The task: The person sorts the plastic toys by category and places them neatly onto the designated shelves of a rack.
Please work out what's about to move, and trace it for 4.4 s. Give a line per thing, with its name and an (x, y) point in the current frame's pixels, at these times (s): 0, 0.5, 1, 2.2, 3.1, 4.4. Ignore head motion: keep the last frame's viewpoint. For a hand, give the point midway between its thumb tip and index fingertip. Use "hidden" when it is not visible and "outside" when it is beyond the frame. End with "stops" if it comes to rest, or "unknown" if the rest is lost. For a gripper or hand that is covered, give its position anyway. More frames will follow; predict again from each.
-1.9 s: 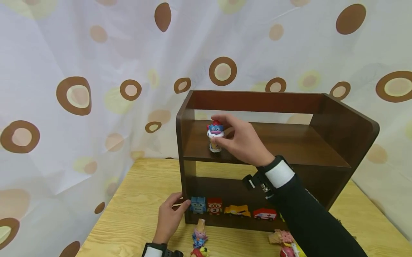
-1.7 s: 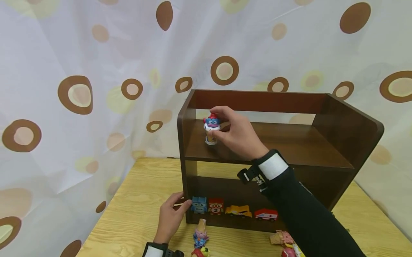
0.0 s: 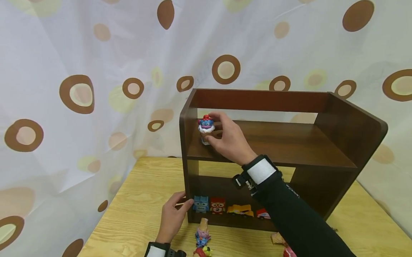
green alien ice cream toy: (203, 252) (203, 252) (203, 252) hidden (223, 224) (232, 129)
right hand: (212, 127) (233, 137) (206, 220) unknown

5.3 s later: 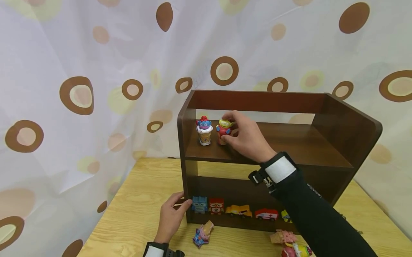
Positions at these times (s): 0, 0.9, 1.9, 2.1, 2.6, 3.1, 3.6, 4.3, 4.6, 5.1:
blue Stitch ice cream toy: (203, 234) (203, 234) (203, 234) (203, 234) (199, 237) (200, 237) (202, 236) (206, 239) (207, 235) (222, 199)
right hand: (226, 128) (229, 125) (203, 213) (198, 227) (204, 227) (206, 228) (208, 228) (212, 236) (211, 230) (223, 195)

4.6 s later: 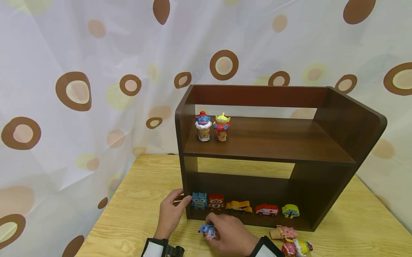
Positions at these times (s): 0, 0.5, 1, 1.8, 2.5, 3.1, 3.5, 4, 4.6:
blue Stitch ice cream toy: (207, 231) (221, 196) (248, 147) (242, 126) stops
right hand: (211, 227) (222, 192) (248, 146) (246, 122) (245, 124) (248, 124) (264, 132) (276, 178) (283, 206)

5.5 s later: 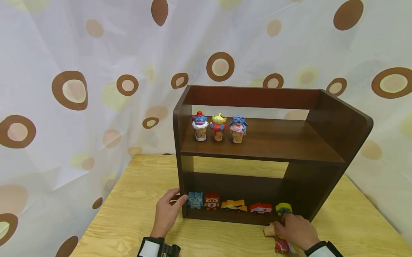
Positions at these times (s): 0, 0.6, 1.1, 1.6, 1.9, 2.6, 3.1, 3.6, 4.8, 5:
pink pig ice cream toy: (271, 231) (272, 231) (274, 229) (269, 231) (267, 227) (275, 164) (268, 132) (261, 129) stops
right hand: (280, 223) (278, 223) (275, 219) (266, 225) (262, 223) (275, 158) (270, 127) (263, 123) (297, 127) (297, 148)

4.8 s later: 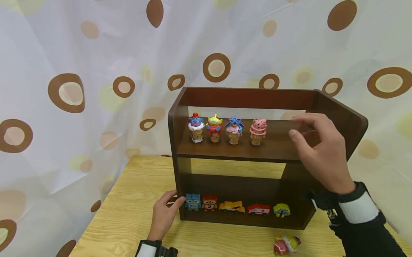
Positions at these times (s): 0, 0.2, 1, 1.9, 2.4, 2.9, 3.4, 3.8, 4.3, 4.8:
dark pink bear ice cream toy: (286, 246) (286, 246) (283, 243) (278, 244) (279, 241) (271, 223) (296, 174) (298, 146) (287, 128) (281, 131)
right hand: (293, 127) (292, 149) (274, 235) (277, 239) (274, 239) (266, 217) (295, 165) (296, 139) (288, 123) (283, 125)

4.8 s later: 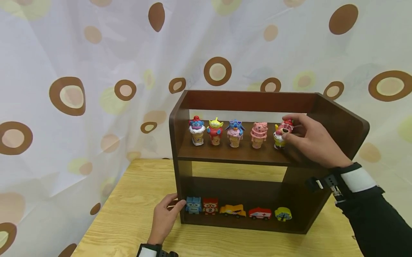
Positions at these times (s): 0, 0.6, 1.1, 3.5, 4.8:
yellow ice cream toy: hidden hidden hidden (317, 243) (313, 141)
right hand: (284, 128) (290, 125) (309, 172) (309, 234) (312, 139)

